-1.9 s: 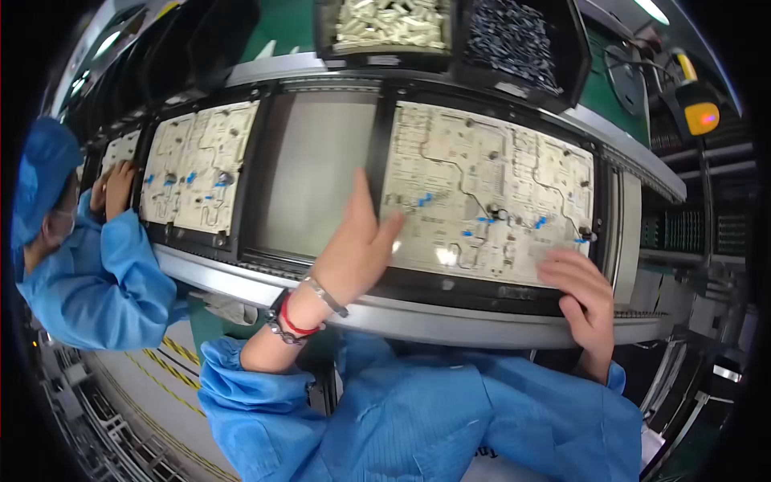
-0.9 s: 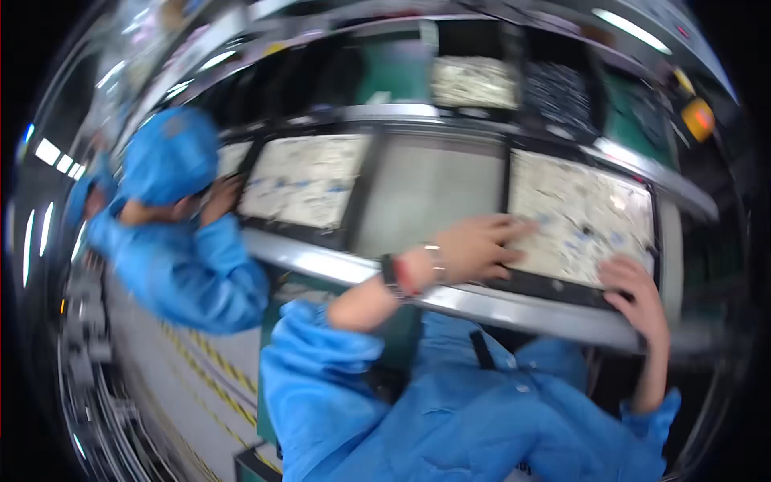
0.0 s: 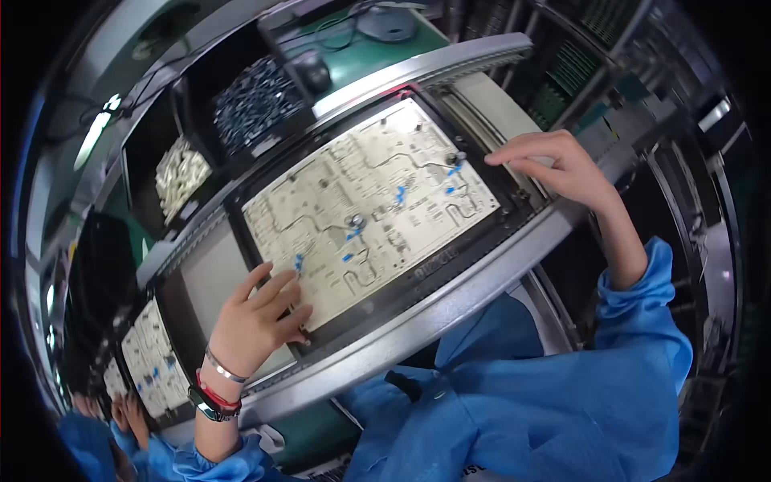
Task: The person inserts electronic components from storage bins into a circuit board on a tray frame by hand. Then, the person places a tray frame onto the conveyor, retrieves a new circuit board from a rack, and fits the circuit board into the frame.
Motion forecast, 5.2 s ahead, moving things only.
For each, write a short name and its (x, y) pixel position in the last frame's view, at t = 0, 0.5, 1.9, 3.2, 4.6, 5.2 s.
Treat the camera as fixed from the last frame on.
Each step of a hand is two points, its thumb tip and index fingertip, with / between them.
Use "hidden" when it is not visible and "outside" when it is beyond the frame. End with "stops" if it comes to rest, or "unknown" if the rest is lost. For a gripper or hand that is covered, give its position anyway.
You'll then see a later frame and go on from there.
left hand: (297, 339)/(305, 312) (261, 234)/(262, 202) (259, 229)/(262, 210) (268, 235)/(259, 223) (190, 179)/(181, 161) (202, 169)/(201, 166)
right hand: (517, 161)/(497, 149) (504, 218)/(493, 208) (314, 153)/(321, 149) (380, 107)/(389, 105) (260, 111)/(256, 109) (299, 175)/(291, 171)

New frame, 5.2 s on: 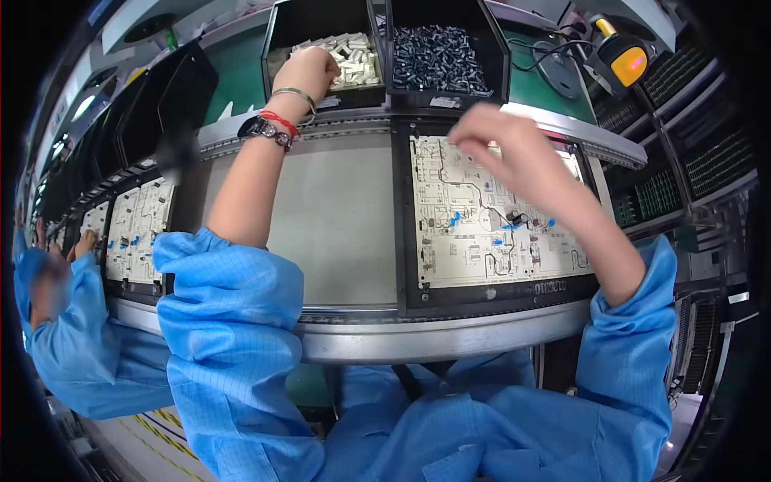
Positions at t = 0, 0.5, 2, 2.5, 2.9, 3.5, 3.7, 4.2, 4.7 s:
small black capacitor: (454, 142) (468, 249) (471, 247) (474, 246) stops
white plastic connector: hidden (336, 62) (434, 157) (459, 150) (478, 160) (504, 178) (520, 191) stops
left hand: (333, 76)/(333, 73) (335, 72)/(341, 62) (433, 144)/(442, 142) (445, 146)/(455, 142) (469, 165)/(473, 159) (498, 187)/(506, 172) (514, 202)/(526, 183) stops
right hand: (465, 146)/(458, 137) (482, 253)/(474, 246) (483, 248)/(483, 243) (490, 259)/(475, 243) (493, 63)/(478, 51) (489, 76)/(487, 75) (507, 84)/(505, 83) (500, 98)/(500, 96) (489, 88)/(488, 89)

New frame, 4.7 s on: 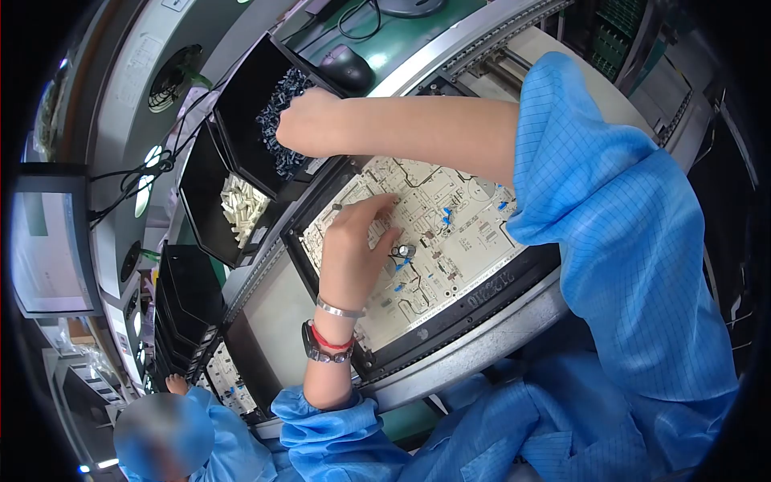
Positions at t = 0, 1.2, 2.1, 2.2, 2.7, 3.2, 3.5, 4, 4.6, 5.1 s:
cream circuit board: (416, 237) (416, 237) (416, 237) (416, 237) (416, 237) (429, 215) (437, 207) (427, 216) (398, 249) (380, 261)
black tray frame: (418, 243) (418, 243) (418, 243) (418, 243) (418, 243) (436, 221) (442, 213) (434, 223) (404, 254) (386, 267)
black tray frame: outside outside outside outside outside outside outside outside outside (466, 476)
small black capacitor: hidden (458, 124) (489, 222) (486, 221) (472, 235) stops
white plastic connector: hidden (266, 196) (265, 177) (278, 173) (339, 160) (483, 146) (482, 146) (477, 152) hidden hidden
left hand: (394, 234)/(394, 201) (264, 201)/(264, 204) (264, 183)/(253, 167) (276, 181)/(267, 161) (333, 174)/(320, 139) (486, 156)/(482, 135) (482, 154)/(477, 136) (474, 160)/(474, 145) (335, 372)/(313, 343) outside
right hand: (308, 138)/(309, 138) (469, 125)/(451, 117) (498, 222)/(492, 220) (497, 224)/(491, 222) (494, 211)/(470, 202) (485, 78)/(470, 74) (488, 77)/(474, 76) (487, 88)/(473, 86) (475, 129)/(512, 147) (501, 149)/(510, 152)

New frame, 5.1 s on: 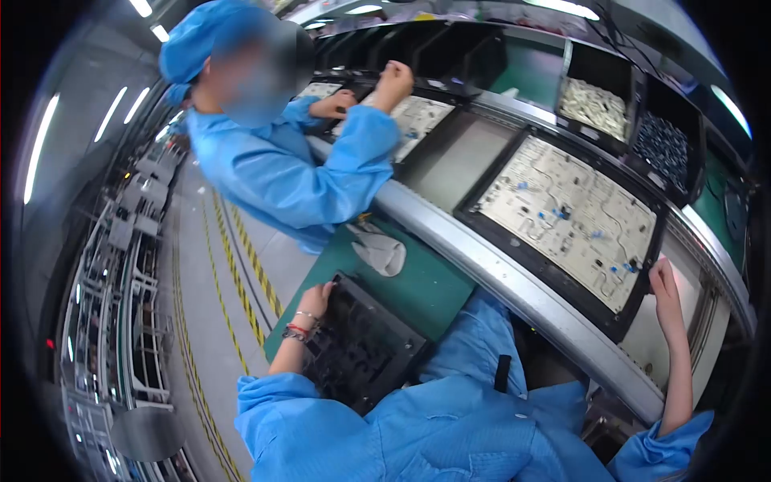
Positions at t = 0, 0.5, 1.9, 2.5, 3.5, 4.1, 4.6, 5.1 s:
black tray frame: (359, 343) (330, 374) (706, 340) (703, 352) hidden (726, 321) (706, 325) (705, 331)
left hand: (330, 284)/(325, 288) (357, 315)/(346, 296) (690, 272)/(680, 263) (673, 322)/(677, 272) (676, 269)/(693, 200) (686, 261)/(691, 270) (660, 272)/(665, 287) (657, 273)/(660, 288)
right hand: (653, 270)/(651, 279) (686, 277)/(678, 273) unknown

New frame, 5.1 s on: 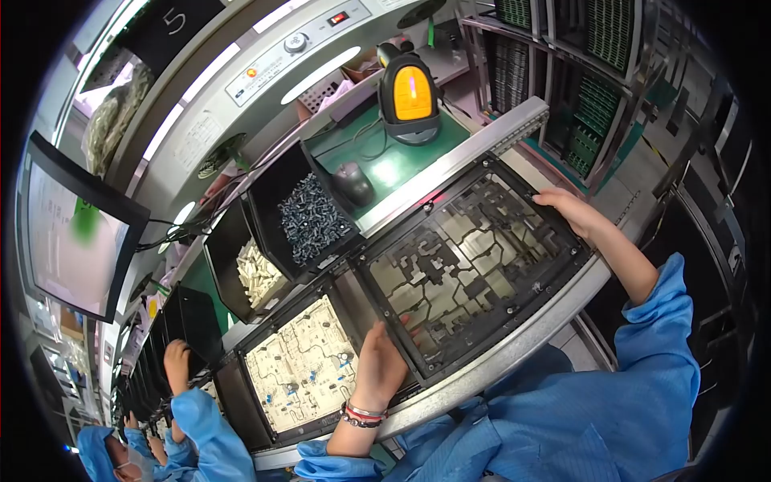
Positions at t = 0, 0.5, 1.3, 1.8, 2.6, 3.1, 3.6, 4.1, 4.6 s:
black tray frame: (470, 268) (490, 262) (472, 259) (446, 281) (451, 277) stops
cream circuit board: hidden hidden hidden (545, 170) (481, 221) (492, 284) (452, 269) (446, 269) (442, 275)
left hand: (380, 324)/(402, 316) (400, 323)/(414, 323) (386, 313)/(403, 310) (385, 319)/(396, 314) (352, 317)/(335, 293) (378, 332)/(391, 324) (356, 344)/(365, 340) (365, 354)/(371, 345) (409, 373)/(407, 349)
right hand: (534, 196)/(530, 201) (697, 270)/(695, 182) unknown

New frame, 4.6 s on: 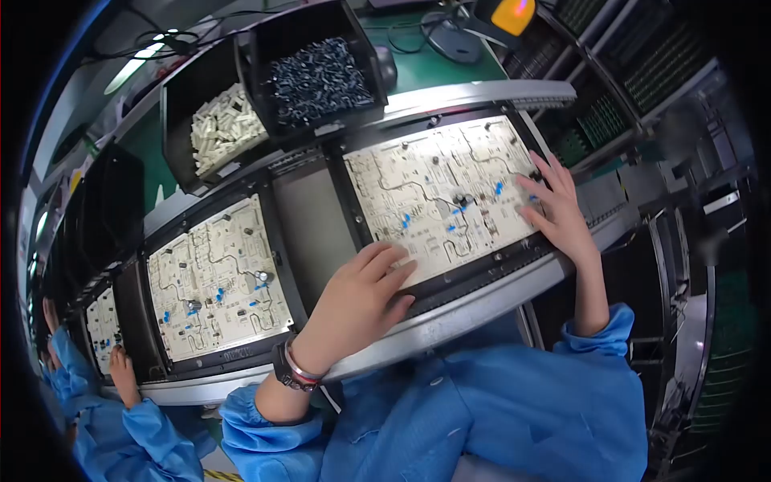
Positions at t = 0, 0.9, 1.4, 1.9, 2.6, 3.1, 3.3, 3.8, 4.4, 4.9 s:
cream circuit board: (443, 196) (459, 192) stops
left hand: (405, 302)/(412, 269) (410, 288)/(420, 269) (371, 184)/(382, 156) (356, 177)/(349, 141) (346, 177)/(328, 142) (351, 181)/(328, 143) (351, 183)/(333, 146) (363, 187)/(332, 143) (400, 200)/(366, 139) (273, 133)/(282, 116)
right hand: (527, 211)/(524, 180) (566, 209)/(558, 190) (570, 227)/(562, 213) (574, 222)/(567, 208) (494, 145)/(484, 132) (442, 125)/(437, 116) (438, 125)/(442, 121) (507, 113)/(504, 102) (449, 87)/(450, 80) (352, 79)/(350, 78)

